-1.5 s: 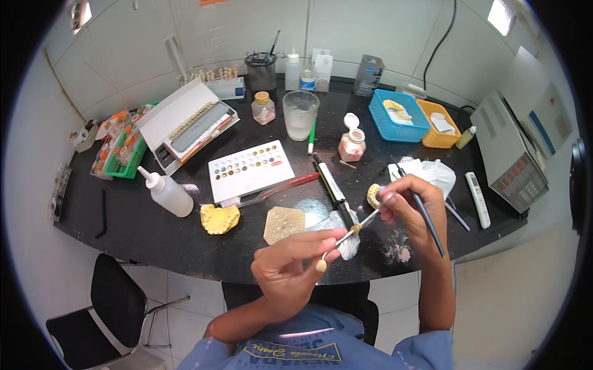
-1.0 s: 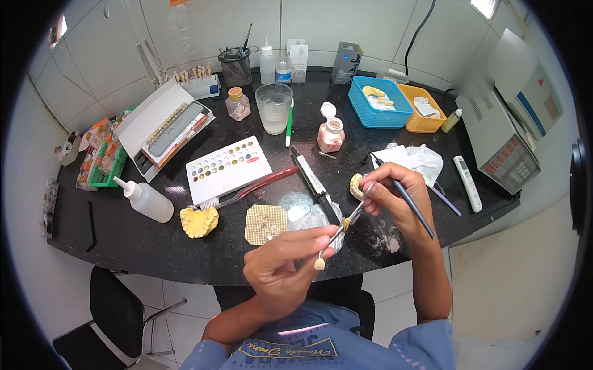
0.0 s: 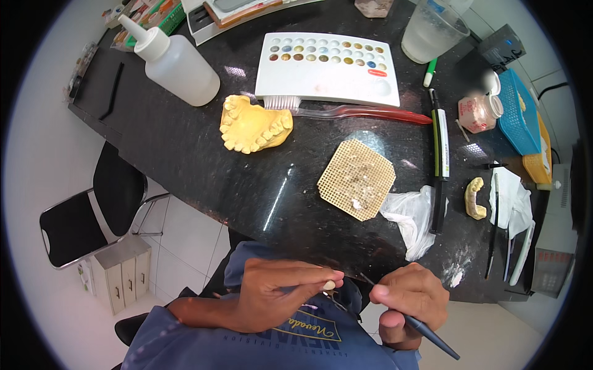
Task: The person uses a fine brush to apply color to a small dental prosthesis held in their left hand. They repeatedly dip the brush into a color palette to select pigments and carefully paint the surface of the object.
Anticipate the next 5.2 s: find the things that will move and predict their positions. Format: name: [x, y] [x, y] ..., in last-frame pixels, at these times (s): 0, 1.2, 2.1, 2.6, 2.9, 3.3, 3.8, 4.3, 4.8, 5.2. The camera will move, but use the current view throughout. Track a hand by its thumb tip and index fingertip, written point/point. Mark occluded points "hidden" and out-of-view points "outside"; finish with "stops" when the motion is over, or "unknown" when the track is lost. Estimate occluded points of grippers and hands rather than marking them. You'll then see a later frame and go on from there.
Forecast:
dark-handled fine brush: [414, 323] [393, 330] [413, 308] [414, 303] [414, 299] [415, 299] [413, 302] [508, 222] [468, 72] [461, 73]
tooth crown clamped in metal forceps: [329, 285] [331, 284] [326, 280] [318, 284] [319, 287] [332, 295] [335, 284] [295, 279] [258, 275] [254, 269]
left hand: [324, 282]/[338, 269] [324, 282]/[336, 268] [326, 280]/[333, 271] [324, 285]/[335, 276] [323, 290]/[334, 280] [322, 306]/[328, 295] [327, 304]/[325, 290] [296, 273]/[302, 270] [257, 270]/[262, 258] [252, 263]/[261, 250]
right hand: [362, 313]/[377, 292] [351, 315]/[364, 308] [393, 303]/[400, 285] [396, 287]/[415, 263] [393, 279]/[412, 262] [393, 280]/[411, 263] [390, 281]/[408, 262] [466, 194]/[467, 175] [413, 62]/[418, 67] [409, 64]/[414, 69]

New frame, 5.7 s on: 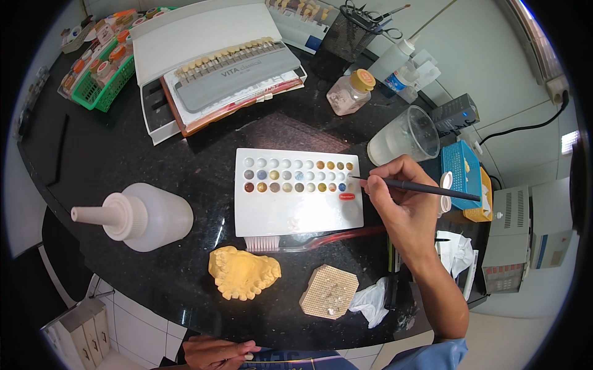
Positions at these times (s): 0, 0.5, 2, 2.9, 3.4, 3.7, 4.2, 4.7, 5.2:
dark-handled fine brush: [420, 188] [452, 200] [373, 348] stops
tooth crown clamped in metal forceps: [248, 356] [257, 361] [305, 354] stops
left hand: [244, 350]/[252, 342] [253, 353]/[259, 346] [289, 359]/[299, 345] stops
right hand: [373, 179]/[376, 181] [405, 188]/[407, 194] [342, 354]/[349, 344] [340, 357]/[349, 344] [341, 355]/[348, 344] [341, 360]/[353, 344] stops

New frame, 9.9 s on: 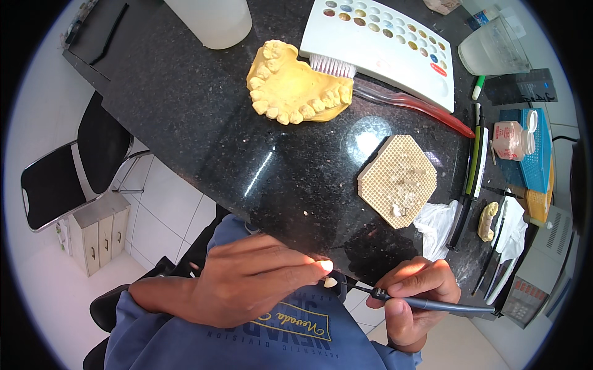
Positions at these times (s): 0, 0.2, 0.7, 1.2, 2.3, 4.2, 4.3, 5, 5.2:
dark-handled fine brush: hidden [422, 303] [421, 303] [421, 303] [442, 318] [403, 333] stops
tooth crown clamped in metal forceps: [331, 282] [331, 282] [330, 283] [331, 283] [315, 281] [336, 278] stops
left hand: [306, 283]/[323, 269] [307, 282]/[323, 269] [310, 282]/[320, 270] [310, 282]/[320, 270] [309, 272]/[324, 266] [328, 276]/[335, 266] [328, 276]/[335, 266] unknown

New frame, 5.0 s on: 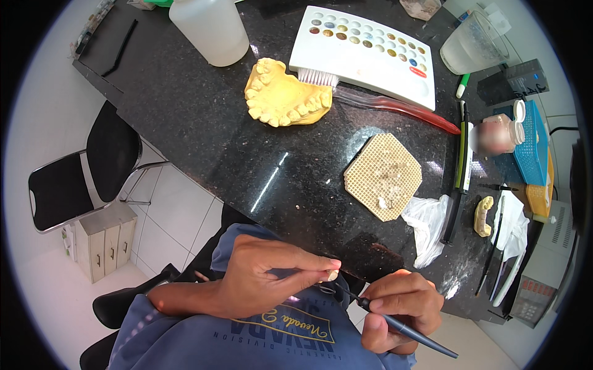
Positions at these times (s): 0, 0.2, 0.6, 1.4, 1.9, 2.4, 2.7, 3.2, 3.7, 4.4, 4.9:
dark-handled fine brush: [400, 326] [399, 324] [399, 325] [405, 332] [371, 345] [420, 325] [419, 318] [414, 331] [413, 332] [415, 333] [363, 351]
tooth crown clamped in metal forceps: [332, 274] [332, 274] [332, 275] [331, 274] [325, 266] [337, 278] [340, 282] [341, 281] [342, 281] [338, 280] [320, 269]
right hand: [359, 314]/[375, 302] [357, 308]/[372, 301] [358, 310]/[373, 301] [362, 326]/[376, 314] [333, 322]/[327, 319] [386, 325]/[400, 306] [385, 312]/[403, 300] [370, 312]/[385, 305] [368, 313]/[383, 306] [373, 327]/[387, 316] [311, 331]/[307, 325]

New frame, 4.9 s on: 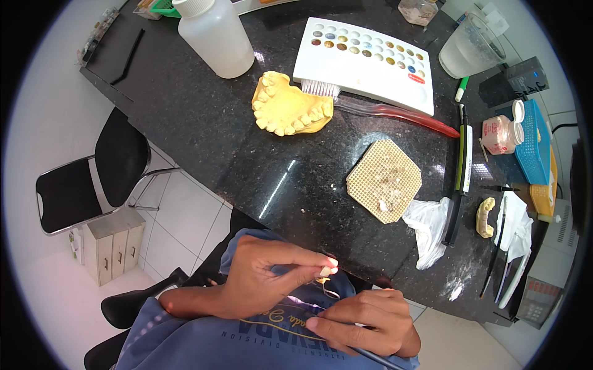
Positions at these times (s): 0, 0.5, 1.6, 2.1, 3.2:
dark-handled fine brush: [366, 352] [402, 335] [399, 329] stops
right hand: [316, 332]/[312, 326] [362, 321]/[378, 311] [353, 314]/[373, 302] stops

